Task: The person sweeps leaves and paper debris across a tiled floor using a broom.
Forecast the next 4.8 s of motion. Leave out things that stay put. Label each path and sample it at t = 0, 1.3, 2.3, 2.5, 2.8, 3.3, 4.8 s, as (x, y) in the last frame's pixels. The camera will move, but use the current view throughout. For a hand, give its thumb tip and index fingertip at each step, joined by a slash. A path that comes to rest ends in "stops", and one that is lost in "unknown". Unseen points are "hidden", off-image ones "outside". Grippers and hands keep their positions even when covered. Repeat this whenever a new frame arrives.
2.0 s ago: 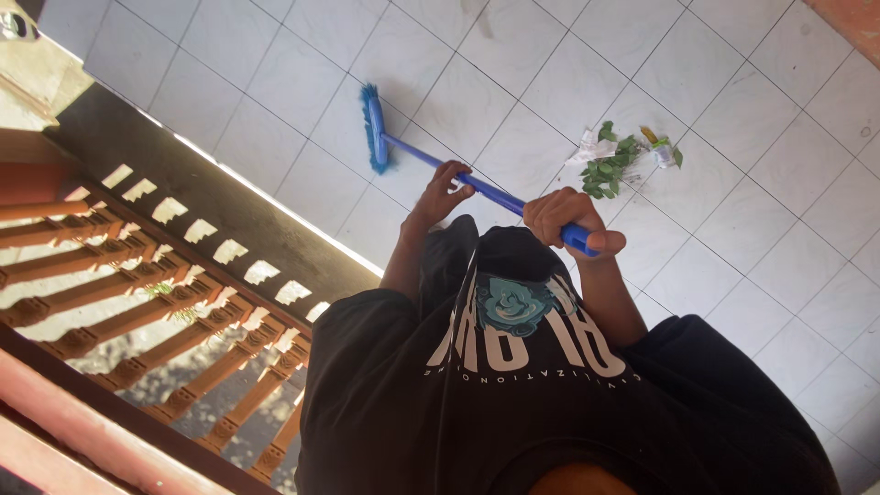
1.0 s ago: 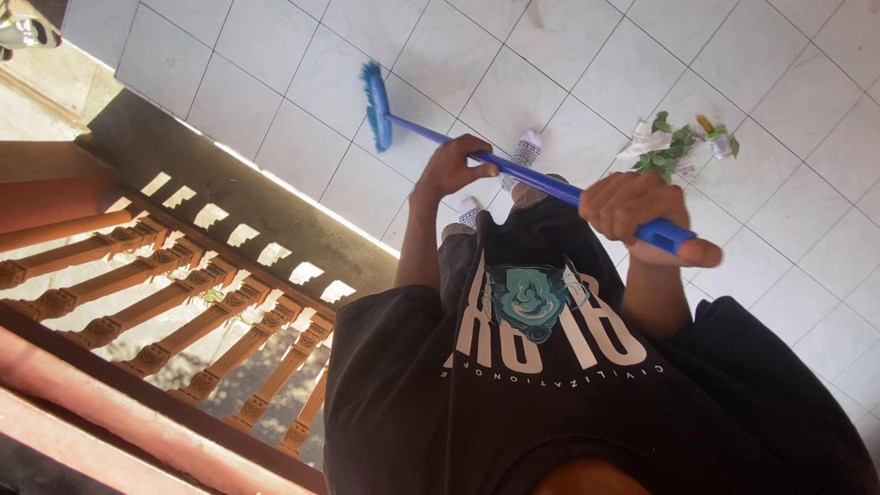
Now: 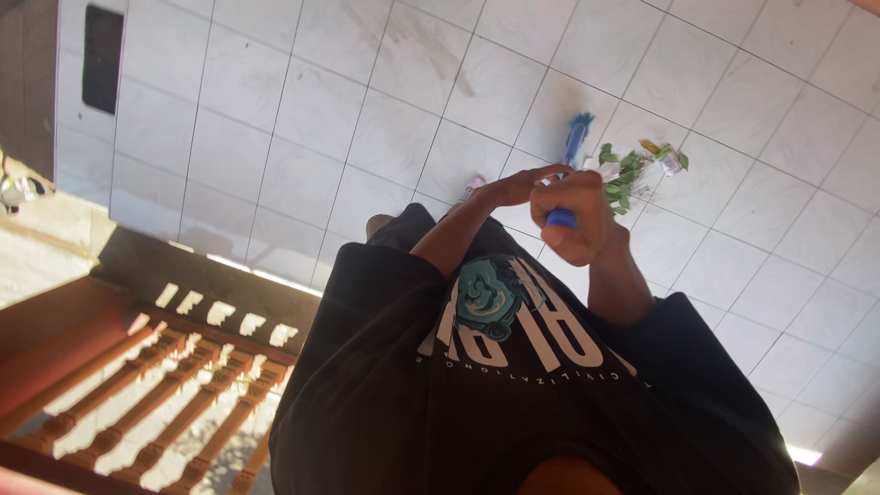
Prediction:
blue broom: (567, 172) outside outside outside outside outside outside
left hand: (560, 194)/(575, 173) outside outside outside outside outside (433, 52)/(405, 48)
right hand: (552, 236)/(558, 229) outside outside outside outside outside outside

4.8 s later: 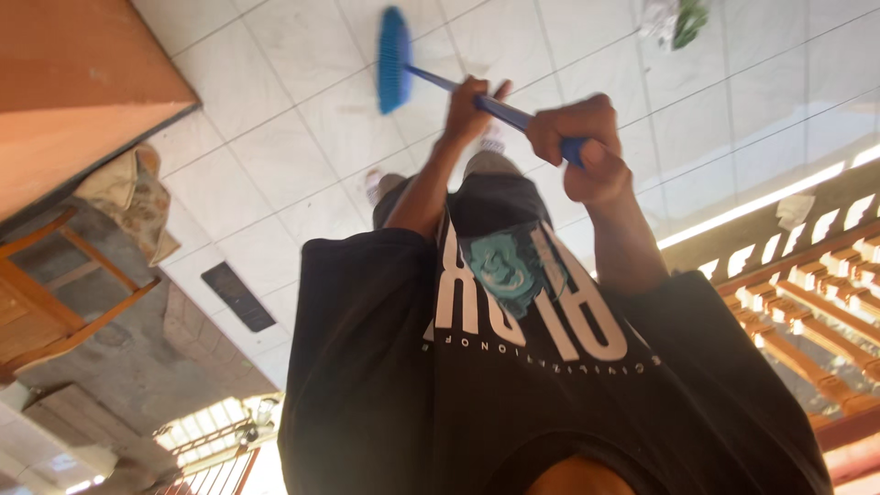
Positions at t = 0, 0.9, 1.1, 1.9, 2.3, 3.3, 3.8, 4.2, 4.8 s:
blue broom: (474, 99) (526, 127) (561, 107) outside outside outside outside outside outside
left hand: (509, 88)/(481, 107) (515, 128)/(504, 126) (548, 120)/(534, 123) (723, 12)/(709, 14) outside outside outside outside (810, 82)/(788, 82)
right hand: (594, 147)/(566, 164) (724, 159)/(673, 182) (773, 154)/(708, 177) outside outside outside outside outside outside

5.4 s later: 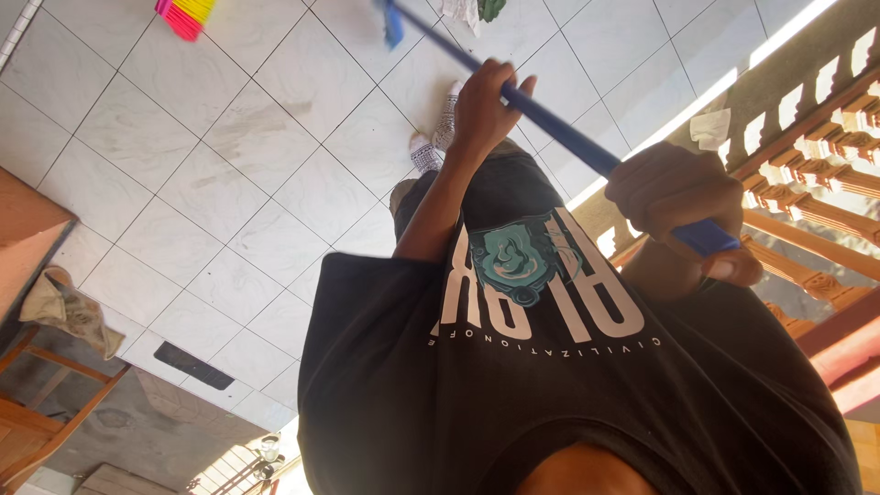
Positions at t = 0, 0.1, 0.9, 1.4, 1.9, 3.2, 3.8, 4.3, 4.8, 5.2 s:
blue broom: (498, 85) (474, 107) outside (588, 8) (599, 14) (359, 269) (270, 246) (270, 209) (294, 177) (365, 134)
pile of leaves and paper scraps: (470, 11) (470, 11) outside outside stops
left hand: (533, 83)/(507, 94) (507, 101)/(482, 111) outside (569, 16)/(545, 28) outside/(574, 27) (362, 182)/(364, 194) (285, 188)/(288, 196) (289, 162)/(297, 165) (271, 143)/(304, 142) (345, 122)/(361, 113)
right hand: (719, 263)/(666, 238) (707, 229)/(633, 219) outside outside outside (386, 345)/(373, 310) (273, 296)/(248, 269) (184, 215)/(155, 196) (54, 99)/(65, 91) (392, 67)/(360, 63)

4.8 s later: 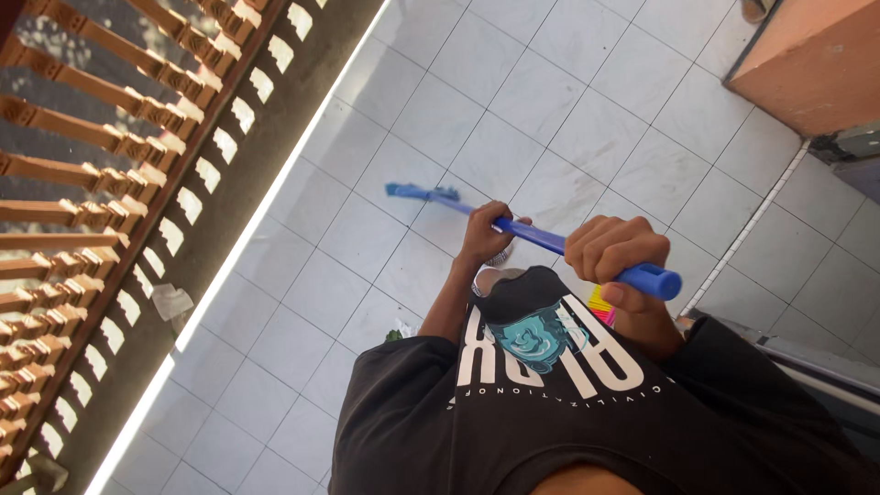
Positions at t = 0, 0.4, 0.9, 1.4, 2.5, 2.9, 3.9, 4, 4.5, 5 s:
blue broom: (495, 221) (452, 257) (447, 277) (528, 100) (416, 124) (350, 185) (258, 257) (245, 265) (117, 180) (157, 235)
left hand: (527, 224)/(503, 230) (476, 248)/(465, 257) (465, 253)/(458, 270) (550, 97)/(530, 121) (422, 105)/(430, 134) (378, 163)/(377, 176) (275, 226)/(291, 237) (257, 238)/(276, 244) (156, 160)/(184, 170) (192, 196)/(201, 206)
right hand: (608, 295)/(615, 286) (429, 329)/(452, 324) (509, 263)/(524, 264) (536, 156)/(557, 144) (499, 119)/(499, 90) (348, 191)/(360, 170) (212, 255)/(225, 230) (155, 229)/(176, 201) outside/(12, 50) (62, 266)/(78, 245)

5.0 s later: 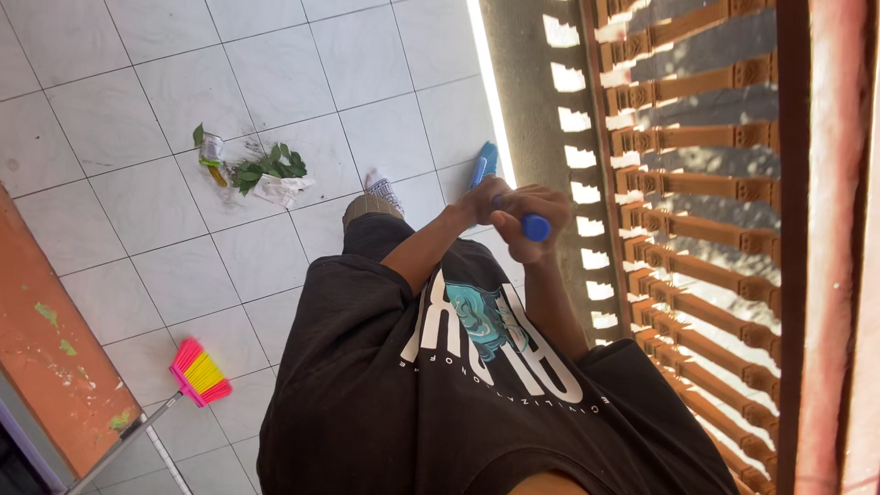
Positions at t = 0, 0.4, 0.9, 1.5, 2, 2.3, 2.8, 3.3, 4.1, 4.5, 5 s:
blue broom: (495, 199) (337, 72) outside outside outside (252, 2) (354, 174) (240, 89) outside outside outside
pile of leaves and paper scraps: (256, 168) (256, 168) (256, 168) (256, 168) (256, 168) (256, 168) (256, 168) (174, 180) (146, 68) (243, 148) (243, 148)
left hand: (518, 203)/(506, 200) (386, 79)/(378, 89) outside/(321, 31) outside outside outside (364, 155)/(369, 160) (250, 59)/(257, 68) (227, 16)/(233, 27) outside outside
right hand: (497, 213)/(509, 223) (358, 63)/(393, 86) (274, 20)/(317, 3) outside outside outside (240, 91)/(290, 77) outside outside outside outside

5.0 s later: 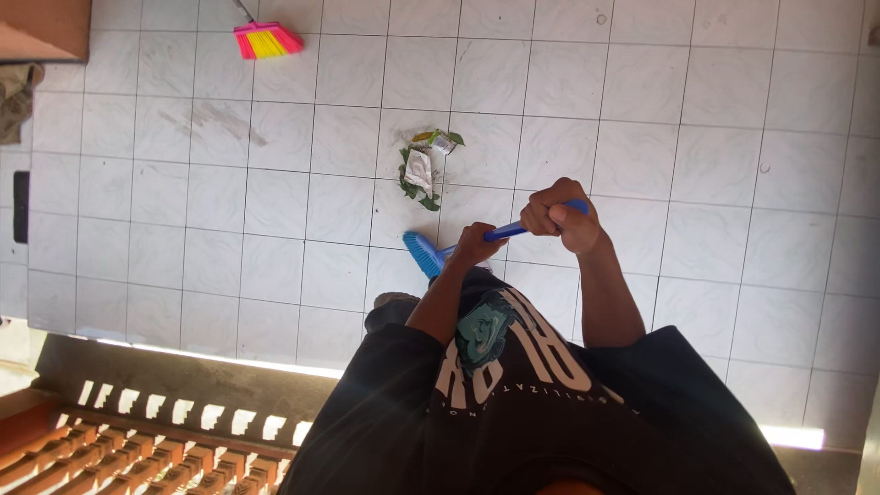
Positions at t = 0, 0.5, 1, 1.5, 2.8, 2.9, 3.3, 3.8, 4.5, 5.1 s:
blue broom: (481, 238) (451, 241) (345, 231) (285, 230) (123, 122) (135, 97) (156, 73) (58, 92) (218, 176) (168, 133)
pile of leaves and paper scraps: (424, 166) (424, 166) (424, 166) (252, 164) (416, 157) stops
left hand: (503, 239)/(494, 241) (478, 240)/(474, 241) (402, 229)/(387, 236) (365, 228)/(353, 234) (206, 143)/(199, 142) (221, 122)/(213, 122) (259, 125)/(263, 119) (166, 143)/(162, 131) (305, 208)/(294, 202) (236, 165)/(224, 158)
right hand: (556, 209)/(563, 227) (506, 290)/(518, 279) (444, 290)/(436, 289) (181, 319)/(235, 319) (48, 75)/(82, 97) (52, 45)/(88, 75) outside/(9, 48) outside (115, 229)/(145, 242) (143, 198)/(168, 209)

